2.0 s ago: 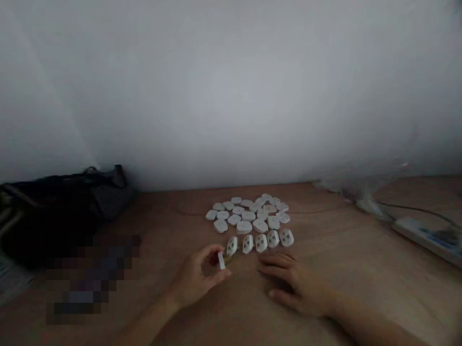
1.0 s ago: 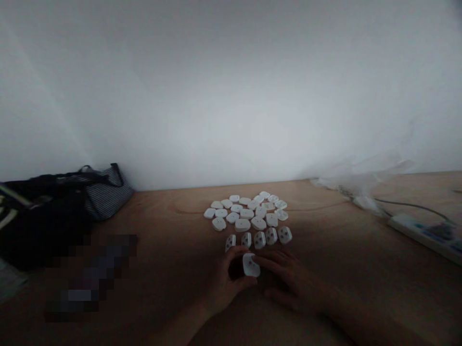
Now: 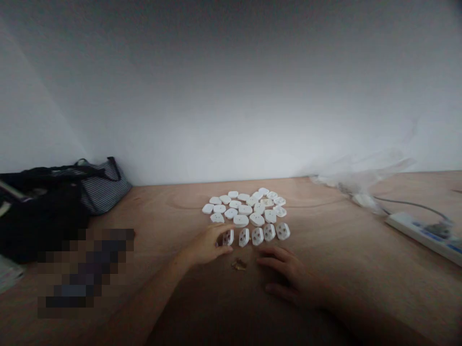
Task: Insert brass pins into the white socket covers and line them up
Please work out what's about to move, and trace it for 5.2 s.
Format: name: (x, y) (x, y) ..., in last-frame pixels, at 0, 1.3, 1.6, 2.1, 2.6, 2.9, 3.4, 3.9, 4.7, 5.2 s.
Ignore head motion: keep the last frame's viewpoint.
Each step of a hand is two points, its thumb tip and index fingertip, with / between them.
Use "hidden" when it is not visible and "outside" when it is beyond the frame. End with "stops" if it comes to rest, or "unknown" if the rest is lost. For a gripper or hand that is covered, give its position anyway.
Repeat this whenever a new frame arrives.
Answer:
white socket cover: (228, 237) (258, 260) (225, 240) (226, 245) stops
white socket cover: (244, 237) (244, 237) (244, 237) (244, 237) (248, 232) (241, 258) (236, 262) (237, 267) (256, 264) (256, 247)
left hand: (230, 249)/(238, 227) (266, 275)/(260, 245) (229, 250)/(228, 233) (218, 264)/(220, 236) (217, 258)/(217, 236) (214, 255)/(216, 235) (215, 251)/(217, 236) (214, 250)/(217, 237) (253, 273)/(256, 271) (238, 281)/(240, 266)
right hand: (272, 293)/(258, 263) (280, 267)/(271, 261) (277, 264)/(268, 259) (246, 246)/(246, 227) (249, 243)/(246, 222) (246, 274)/(232, 250) (240, 281)/(230, 254) (241, 287)/(240, 258) (258, 285)/(251, 254) (257, 258)/(255, 241)

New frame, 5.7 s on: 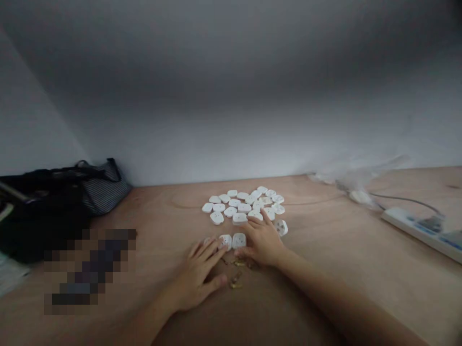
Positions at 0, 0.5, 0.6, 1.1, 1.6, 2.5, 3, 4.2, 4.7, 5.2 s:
white socket cover: (257, 232) (258, 233) (258, 233) (261, 243) (266, 252) (270, 257) (271, 258) (252, 240) stops
white socket cover: (267, 229) (267, 229) (267, 229) (267, 229) (267, 229) (267, 229) (267, 229) hidden (267, 231) (280, 245)
left hand: (226, 277)/(230, 247) (230, 292)/(239, 264) (230, 287)/(238, 273) (233, 283)/(239, 273) (234, 283)/(240, 273) (233, 283)/(239, 273) (234, 283)/(240, 274) (228, 269)/(236, 253) (237, 266)/(245, 250) (252, 264)/(260, 255)
right hand: (238, 248)/(239, 227) (259, 244)/(251, 226) (260, 243)/(251, 227) (274, 264)/(272, 249) (273, 264)/(263, 245) (275, 270)/(268, 244) (274, 275)/(282, 264) (255, 249)/(252, 235) (267, 240)/(261, 225) (282, 257)/(275, 238)

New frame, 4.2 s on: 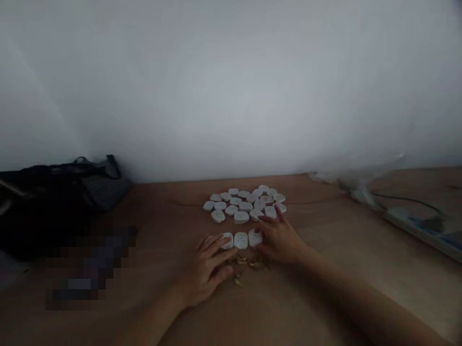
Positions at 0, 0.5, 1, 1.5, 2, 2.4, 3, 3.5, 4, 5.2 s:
white socket cover: hidden (269, 229) (282, 244) (274, 259) (280, 251) (279, 233) (273, 235) stops
white socket cover: (283, 225) (283, 225) (283, 225) (283, 225) (283, 225) (282, 226) (282, 228) (293, 237) (288, 240) (291, 243)
left hand: (230, 267)/(238, 251) (239, 264)/(247, 248) (254, 262)/(262, 253) (235, 274)/(244, 265) (238, 274)/(247, 268) (239, 279)/(246, 267) (228, 256)/(230, 240) (233, 269)/(239, 251) (244, 289)/(245, 273) (231, 268)/(235, 262)
right hand: (257, 247)/(253, 234) (269, 238)/(263, 223) (284, 255)/(278, 236) (279, 275)/(270, 247) (283, 265)/(275, 236) (279, 242)/(277, 228) (284, 237)/(277, 218) (297, 250)/(288, 228) (296, 262)/(288, 226) (292, 254)/(288, 237)

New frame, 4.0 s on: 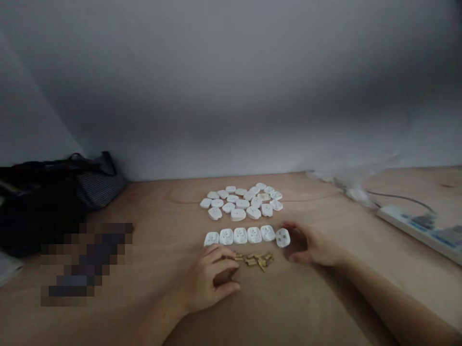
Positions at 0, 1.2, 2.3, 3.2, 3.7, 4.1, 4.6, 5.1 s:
white socket cover: (212, 238) (212, 238) (212, 238) (212, 238) (212, 238) (212, 238) (211, 243) (247, 262)
left hand: (239, 285)/(241, 270) (226, 265)/(231, 259) (227, 265)/(233, 261) (237, 273)/(239, 242) (238, 307)/(248, 267) (237, 302)/(248, 268) (213, 249)/(215, 225) (247, 274)/(246, 236)
right hand: (291, 258)/(283, 223) (286, 250)/(284, 234) (289, 241)/(279, 230) (282, 238)/(282, 227) (284, 306)/(261, 263) (283, 306)/(261, 262) (267, 274)/(257, 260) (250, 282)/(245, 248)

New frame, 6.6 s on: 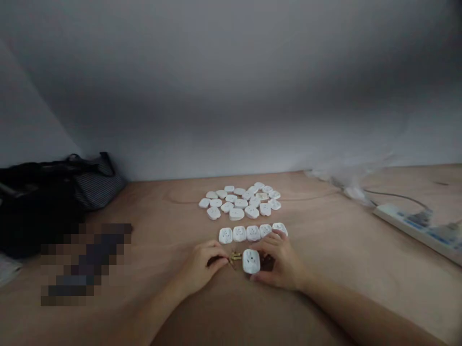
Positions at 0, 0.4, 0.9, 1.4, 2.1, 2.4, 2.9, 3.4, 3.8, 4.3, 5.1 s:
brass pin: (230, 259) (236, 255) (242, 259) (245, 263) (250, 267) stops
brass pin: hidden hidden hidden hidden hidden (225, 260) (237, 253) (249, 259) stops
left hand: (228, 259)/(230, 263) (229, 251)/(232, 250) (239, 258)/(243, 258) (242, 267)/(249, 268) (243, 272)/(248, 262) (224, 269)/(224, 259) (230, 252)/(232, 253) (245, 261)/(252, 261) (245, 263)/(255, 263) (250, 270)/(257, 261) (255, 286)/(254, 254)
right hand: (252, 281)/(250, 254) (253, 279)/(248, 252) (253, 279)/(246, 254) (252, 280)/(247, 254) (255, 288)/(251, 258) (256, 285)/(252, 257) (257, 285)/(251, 258) (255, 289)/(250, 258) (256, 288)/(250, 259) (255, 289)/(249, 258) (254, 296)/(252, 256)

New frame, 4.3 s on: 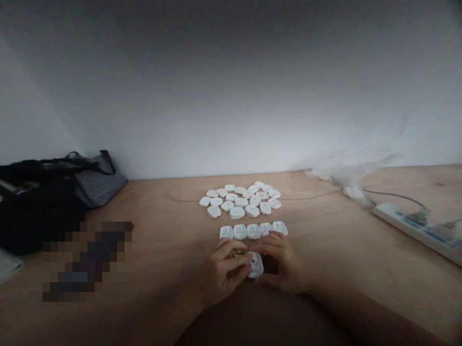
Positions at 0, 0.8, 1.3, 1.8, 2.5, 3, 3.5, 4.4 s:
brass pin: hidden hidden (269, 252) (265, 253) (259, 257) (256, 262) stops
left hand: (251, 268)/(257, 259) (256, 283)/(254, 252) (254, 284)/(251, 252) (254, 284)/(251, 252) (254, 283)/(252, 252) (255, 283)/(252, 252) (253, 280)/(250, 249) (254, 274)/(251, 251)
right hand: (255, 286)/(249, 256) (254, 293)/(252, 253) (276, 255)/(273, 252) (273, 257)/(272, 258) (267, 261)/(258, 263) (264, 276)/(255, 277) (263, 270)/(253, 253) (256, 275)/(248, 250)

